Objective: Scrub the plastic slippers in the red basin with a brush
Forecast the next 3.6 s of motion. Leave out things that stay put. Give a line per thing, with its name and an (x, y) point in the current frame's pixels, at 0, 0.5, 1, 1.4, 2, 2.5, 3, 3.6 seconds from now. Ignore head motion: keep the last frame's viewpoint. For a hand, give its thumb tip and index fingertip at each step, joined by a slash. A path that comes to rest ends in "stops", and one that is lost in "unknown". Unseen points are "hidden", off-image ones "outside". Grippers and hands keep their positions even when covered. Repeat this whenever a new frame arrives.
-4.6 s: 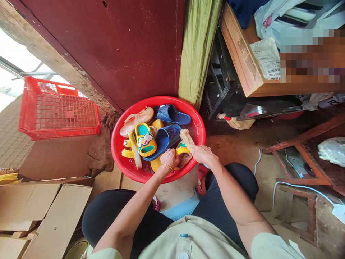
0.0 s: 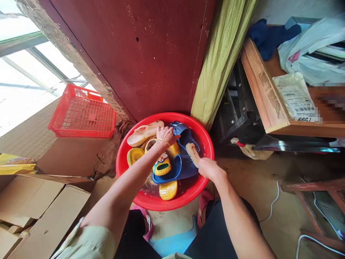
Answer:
scrub brush: (193, 154) (195, 153) (183, 137) (176, 147) (179, 148) (180, 152) (187, 146) (165, 155)
blue plastic slipper: (182, 135) (182, 137) (156, 151) (154, 176) (165, 173) (156, 172) (157, 159) (161, 151)
left hand: (178, 136)/(172, 132) (172, 133)/(171, 130) (162, 134)/(163, 135) (156, 156)/(160, 154) (165, 175)/(157, 168) (156, 165)/(156, 157) (152, 165)/(152, 158) (155, 164)/(157, 159)
right hand: (201, 168)/(196, 155) (209, 169)/(200, 163) (192, 162)/(189, 147) (186, 168)/(182, 155) (185, 161)/(183, 154) (191, 163)/(185, 155) (196, 158)/(192, 150) (179, 165)/(173, 155)

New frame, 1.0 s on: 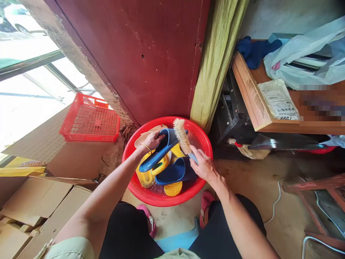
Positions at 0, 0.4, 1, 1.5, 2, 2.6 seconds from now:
scrub brush: (183, 137) (177, 148) (179, 149) (181, 152) (187, 147) (167, 156)
blue plastic slipper: (159, 150) (157, 173) (168, 171) (159, 170) (160, 158) (163, 151)
left hand: (164, 136)/(165, 137) (159, 156)/(162, 155) (167, 174)/(160, 168) (159, 165)/(158, 158) (155, 165)/(155, 158) (158, 164)/(159, 160)
right hand: (192, 160)/(189, 147) (187, 166)/(183, 155) (186, 161)/(183, 154) (191, 162)/(185, 155) (195, 158)/(192, 151) (180, 164)/(174, 155)

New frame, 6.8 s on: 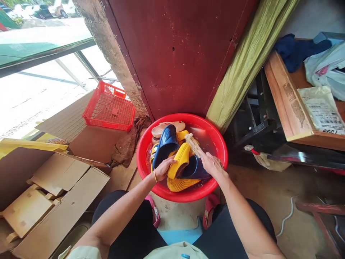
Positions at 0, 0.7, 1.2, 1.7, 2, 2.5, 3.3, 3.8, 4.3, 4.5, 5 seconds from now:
scrub brush: (195, 146) (195, 140) (178, 148) (177, 150) (188, 143) (189, 146) (194, 176) (191, 175) (186, 179) (189, 179) (199, 166)
small yellow clog: (180, 160) (177, 154) (178, 155) (181, 153) (182, 152) (182, 152) (183, 154) (186, 153) (181, 151) (186, 150) (180, 140)
left hand: (177, 162)/(181, 158) (169, 152)/(179, 155) (171, 153)/(181, 156) unknown
right hand: (201, 160)/(197, 151) (198, 159)/(195, 149) (192, 165)/(186, 155) (192, 167)/(186, 157) (193, 164)/(191, 152) (194, 161)/(191, 152) (206, 190)/(197, 182) (187, 165)/(185, 160) (191, 187)/(184, 178) (199, 191)/(190, 186) (210, 182)/(202, 172)

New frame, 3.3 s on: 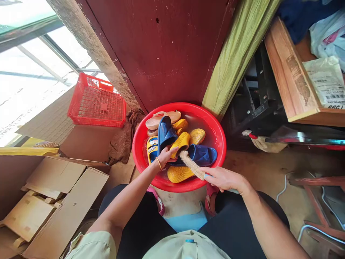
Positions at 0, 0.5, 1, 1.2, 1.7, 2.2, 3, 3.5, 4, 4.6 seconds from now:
scrub brush: (193, 166) (190, 165) (185, 169) (188, 170) (197, 156) (209, 147) (197, 142) (175, 146) (188, 132) (199, 148)
small yellow clog: (180, 145) (183, 143) (177, 142) (183, 141) (175, 130) (181, 141) (182, 129) stops
blue plastic slipper: (199, 155) (199, 155) (199, 155) (199, 155) (199, 155) (199, 155) (200, 155) (195, 138) (170, 133) (164, 133)
left hand: (180, 148)/(177, 147) (182, 152)/(181, 150) (177, 146)/(175, 146) (182, 149)/(175, 142) (175, 146)/(162, 131) (176, 146)/(175, 142) (191, 161)/(190, 163) (179, 141)/(179, 140) (159, 130)/(163, 132) (168, 139)/(167, 135)
right hand: (206, 178)/(196, 171) (185, 156)/(183, 151) (190, 177)/(183, 168) (199, 180)/(190, 176) (209, 171)/(200, 161) (218, 161)/(212, 152) (207, 155)/(202, 146) (195, 159)/(187, 150) (201, 151)/(196, 141) (206, 157)/(201, 151)

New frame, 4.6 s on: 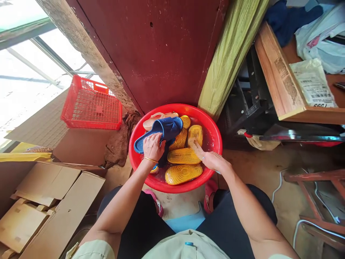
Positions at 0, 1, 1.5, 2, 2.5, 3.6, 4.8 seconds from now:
scrub brush: (196, 148) (190, 136) (206, 144) (202, 144) (204, 133) (201, 141) (199, 129)
yellow and teal cartoon slipper: (183, 155) (181, 146) (185, 148) (185, 166) stops
left hand: (165, 141)/(163, 136) (178, 143)/(181, 143) (188, 153)/(195, 146) (197, 145)/(191, 141) (187, 143)/(185, 142) (197, 155)/(196, 151) unknown
right hand: (203, 157)/(198, 151) (195, 153)/(193, 143) (205, 147)/(202, 147) (205, 148)/(200, 146) (206, 147)/(204, 138) (205, 151)/(200, 146) (203, 149)/(200, 138)

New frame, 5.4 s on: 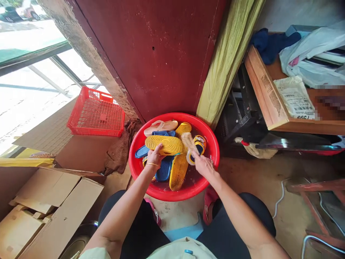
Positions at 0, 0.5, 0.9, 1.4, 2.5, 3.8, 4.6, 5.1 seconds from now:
scrub brush: (190, 145) (185, 141) (183, 139) (185, 145) (180, 143) (196, 146) (186, 151) (196, 161)
yellow and teal cartoon slipper: (164, 145) (164, 147) (163, 149) (169, 151) (172, 157) (184, 145) (178, 157) (184, 163)
left hand: (163, 144)/(162, 144) (167, 148)/(167, 148) (163, 149)/(164, 147) (173, 159)/(174, 157) (171, 153)/(170, 147) (181, 147)/(183, 141) (178, 157)/(177, 148) (181, 193)/(177, 167)
right hand: (195, 163)/(191, 153) (194, 159)/(191, 149) (193, 157)/(190, 148) (187, 158)/(186, 150) (193, 159)/(190, 148) (197, 159)/(195, 150) (194, 162)/(188, 154) (204, 174)/(199, 164)

